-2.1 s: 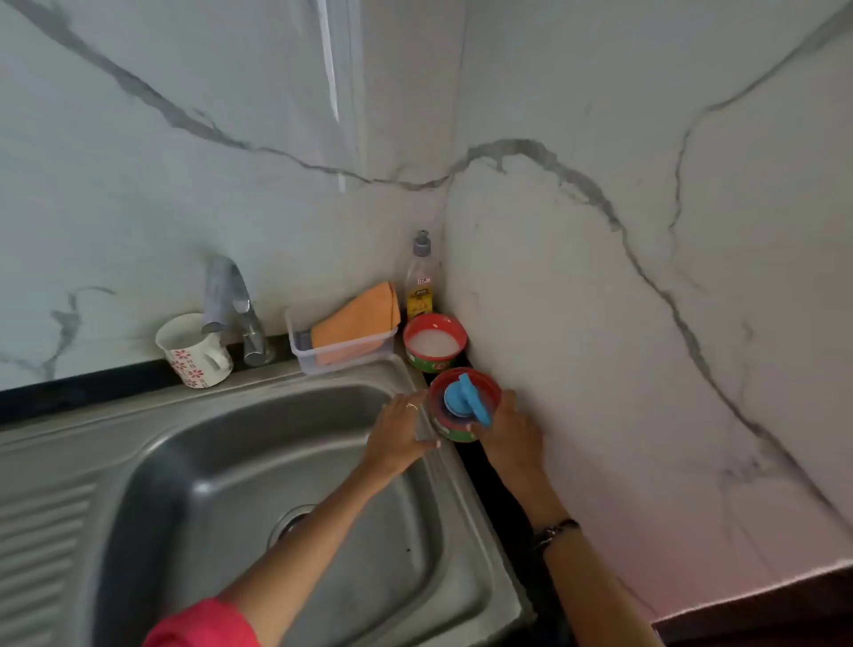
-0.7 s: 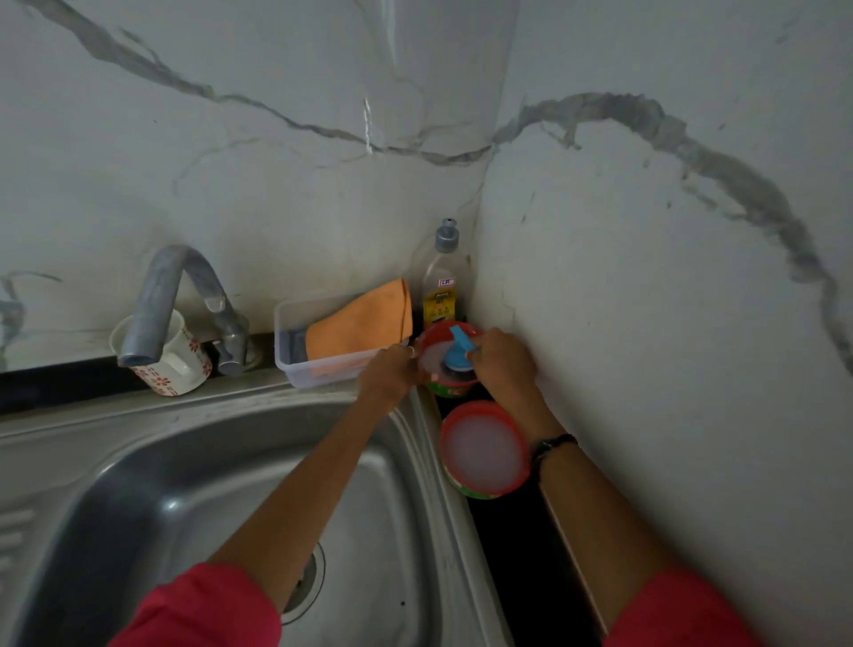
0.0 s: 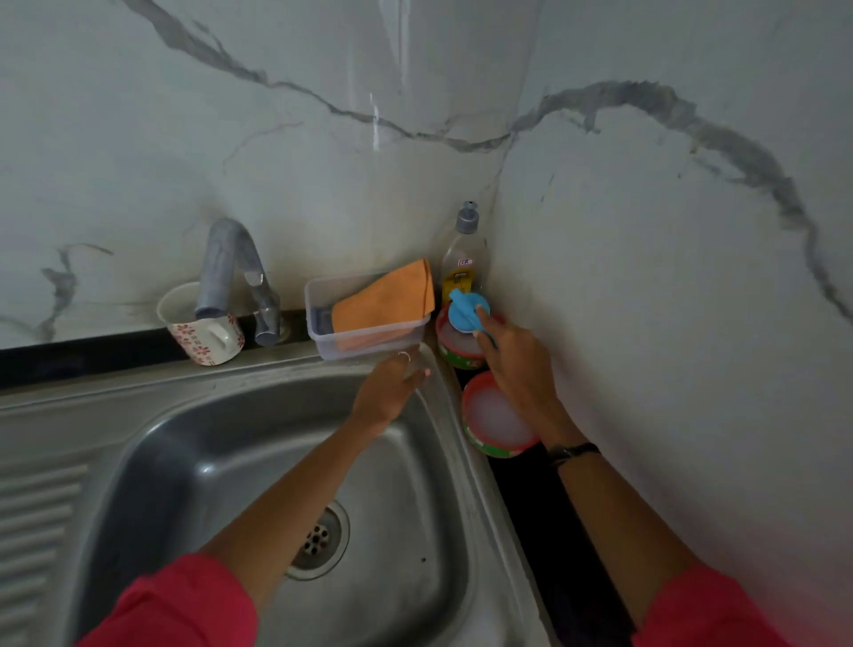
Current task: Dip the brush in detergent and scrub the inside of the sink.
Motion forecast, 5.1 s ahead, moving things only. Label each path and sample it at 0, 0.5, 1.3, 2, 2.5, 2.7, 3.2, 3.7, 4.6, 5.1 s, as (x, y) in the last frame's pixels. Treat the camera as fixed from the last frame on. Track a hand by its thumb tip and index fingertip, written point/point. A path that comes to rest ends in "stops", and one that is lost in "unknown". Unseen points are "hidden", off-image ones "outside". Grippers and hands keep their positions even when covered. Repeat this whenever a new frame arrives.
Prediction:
blue scrub brush: (468, 312) (291, 455) (335, 452) (202, 482) (231, 488) (297, 480) (218, 510) (198, 502) (386, 442) (288, 467)
left hand: (427, 372)/(417, 359) (217, 517)/(221, 458) (145, 560)/(129, 489) (148, 563)/(129, 489) (143, 563)/(131, 492) (141, 562)/(131, 492) (104, 586)/(126, 497) (93, 587)/(122, 492) (93, 573)/(119, 483) (96, 584)/(123, 488)
right hand: (477, 329)/(477, 299) (302, 472)/(315, 446) (332, 470)/(350, 462) (201, 503)/(228, 488) (234, 511)/(257, 500) (307, 505)/(327, 488) (227, 531)/(252, 517) (198, 524)/(224, 513) (380, 468)/(396, 463) (291, 487)/(313, 479)

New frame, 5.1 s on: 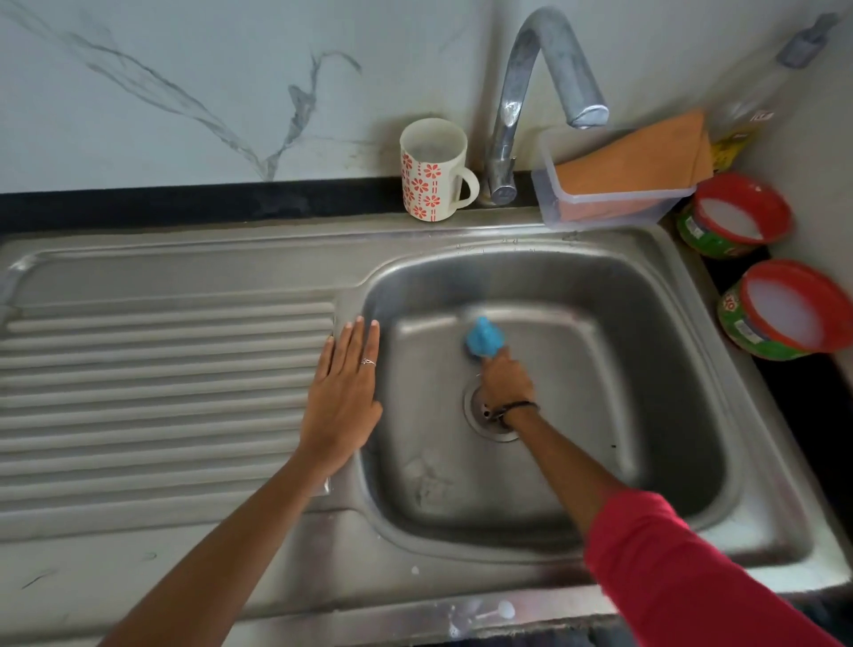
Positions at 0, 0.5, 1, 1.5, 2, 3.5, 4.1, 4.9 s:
blue scrub brush: (484, 339) (416, 426) (404, 403) (437, 403) (465, 402) (571, 430) (581, 481) (592, 455)
left hand: (354, 409)/(368, 330) (362, 396)/(368, 322) (366, 386)/(368, 320) (361, 387)/(366, 317) (357, 394)/(368, 321) (489, 568)/(489, 530) (495, 574)/(491, 535) (573, 570)/(561, 530)
right hand: (492, 358)/(505, 354) (429, 440)/(440, 423) (418, 410)/(431, 408) (455, 406)/(472, 406) (484, 405)/(499, 389) (592, 424)/(591, 414) (598, 473)/(596, 454) (613, 444)/(608, 438)

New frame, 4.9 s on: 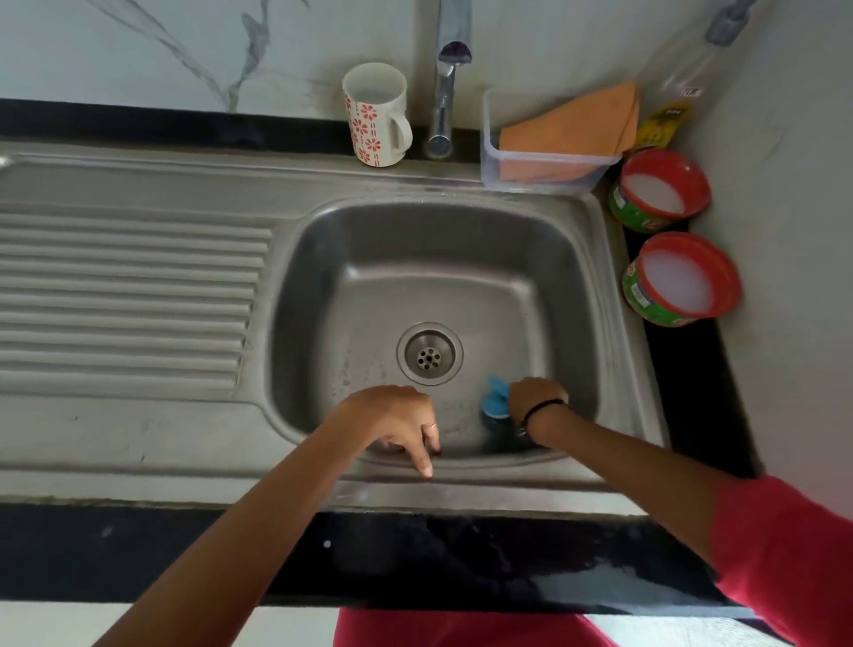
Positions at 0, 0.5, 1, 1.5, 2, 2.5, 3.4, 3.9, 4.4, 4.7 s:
blue scrub brush: (497, 400) (469, 321) (489, 316) (510, 293) (518, 308) (521, 398) (553, 285) (682, 171) (671, 162) (673, 121)
left hand: (433, 475)/(440, 448) (441, 478)/(448, 450) (439, 475)/(449, 448) (436, 474)/(448, 446) (439, 472)/(451, 446) (438, 473)/(448, 443) (475, 372)/(478, 364) (606, 216)/(610, 199) (586, 221)/(595, 202) (495, 240)/(514, 215)
right hand: (515, 390)/(516, 388) (489, 327)/(492, 327) (508, 316)/(513, 317) (529, 295)/(533, 295) (531, 312)/(538, 307) (533, 378)/(536, 371) (570, 296)/(576, 311) (703, 160)/(704, 173) (691, 162)/(696, 157) (676, 148)/(680, 138)

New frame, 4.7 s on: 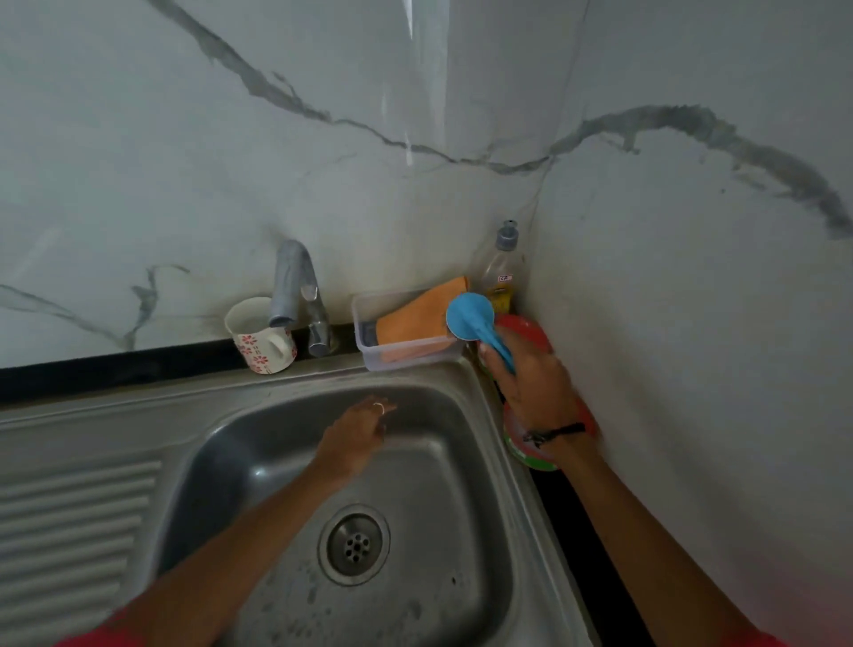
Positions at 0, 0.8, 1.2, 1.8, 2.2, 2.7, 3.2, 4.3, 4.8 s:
blue scrub brush: (475, 321) (212, 507) (234, 464) (242, 540) (239, 484) (242, 469) (212, 520) (203, 638) outside
left hand: (379, 423)/(394, 396) (129, 551)/(138, 523) (132, 549)/(140, 517) (128, 545)/(135, 509) stops
right hand: (481, 343)/(488, 329) (226, 518)/(222, 549) (249, 476)/(239, 498) (251, 562)/(254, 578) (250, 506)/(242, 502) (251, 483)/(245, 490) (226, 528)/(222, 550) (218, 628)/(235, 629) outside

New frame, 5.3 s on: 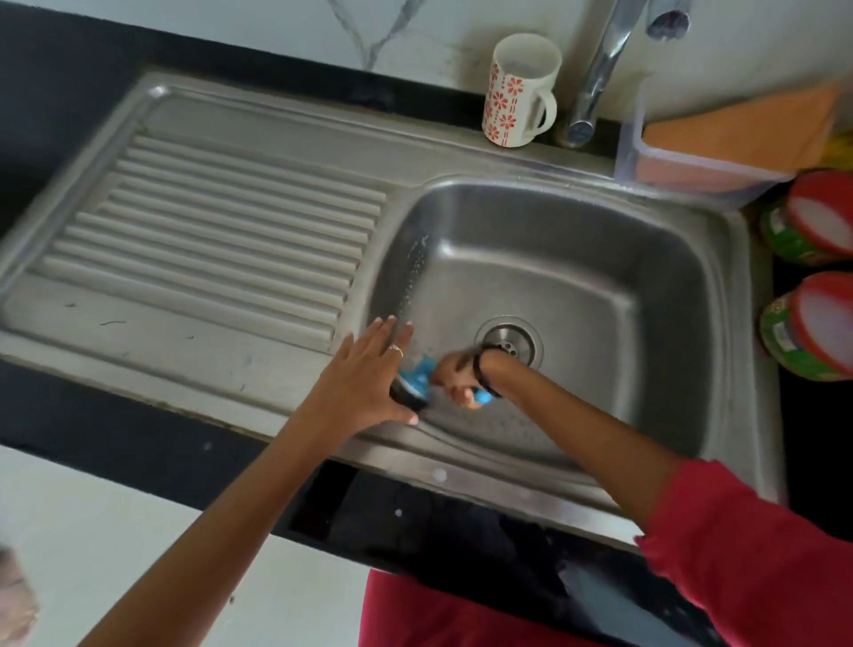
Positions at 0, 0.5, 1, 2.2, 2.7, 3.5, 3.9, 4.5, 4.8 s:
blue scrub brush: (416, 380) (418, 387) (455, 410) (532, 432) (548, 435) (606, 441) (629, 441) (727, 303) outside
left hand: (418, 414)/(408, 315) (419, 426)/(401, 328) (426, 426)/(416, 348) (429, 430)/(399, 396) (432, 433)/(389, 406) (481, 448)/(479, 427) (521, 468)/(512, 446) (597, 438)/(590, 430) (717, 327)/(719, 308)
right hand: (453, 378)/(450, 387) (455, 388)/(450, 399) (490, 417)/(489, 435) (559, 428)/(562, 448) (568, 429)/(579, 440) (601, 439)/(625, 425) (643, 443)/(648, 430) (752, 306)/(768, 306) outside

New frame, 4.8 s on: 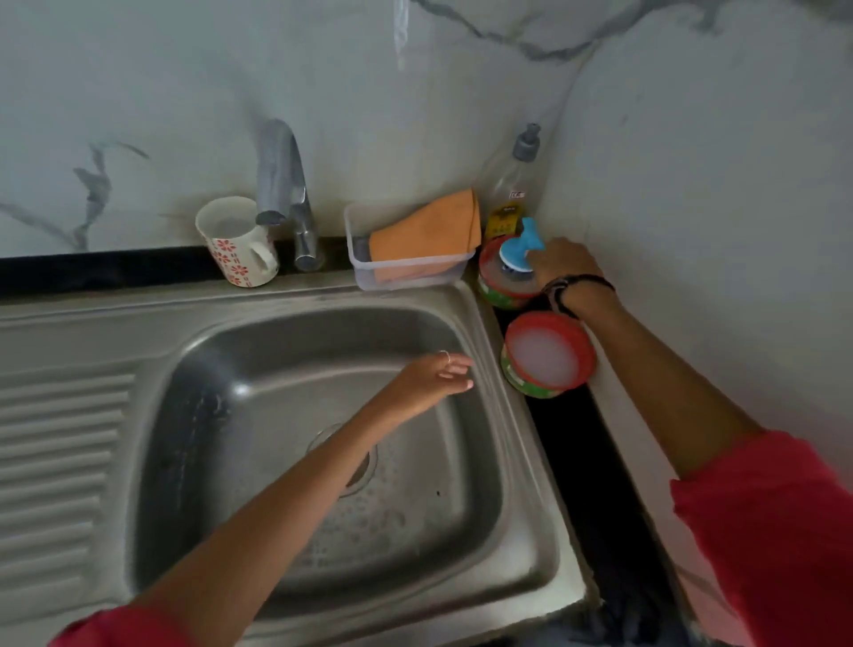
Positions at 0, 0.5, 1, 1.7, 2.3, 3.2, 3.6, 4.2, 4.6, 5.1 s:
blue scrub brush: (521, 249) (508, 257) (478, 275) (437, 347) (413, 391) (422, 373) (427, 365) (434, 429) (409, 388) (336, 336)
left hand: (464, 390)/(466, 369) (508, 317)/(493, 282) (452, 388)/(455, 371) (369, 612)/(384, 571) (369, 615)/(384, 572) (368, 615)/(386, 563) (367, 615)/(384, 564) (370, 613)/(388, 564) (312, 526)/(332, 494) (165, 404)/(159, 360)
right hand: (531, 253)/(541, 253) (518, 254)/(527, 256) (495, 282)/(505, 261) (423, 474)/(426, 469) (427, 381)/(427, 382) (431, 437)/(437, 429) (426, 382)/(431, 376) (436, 432)/(439, 428) (414, 387)/(408, 401) (295, 353)/(306, 345)

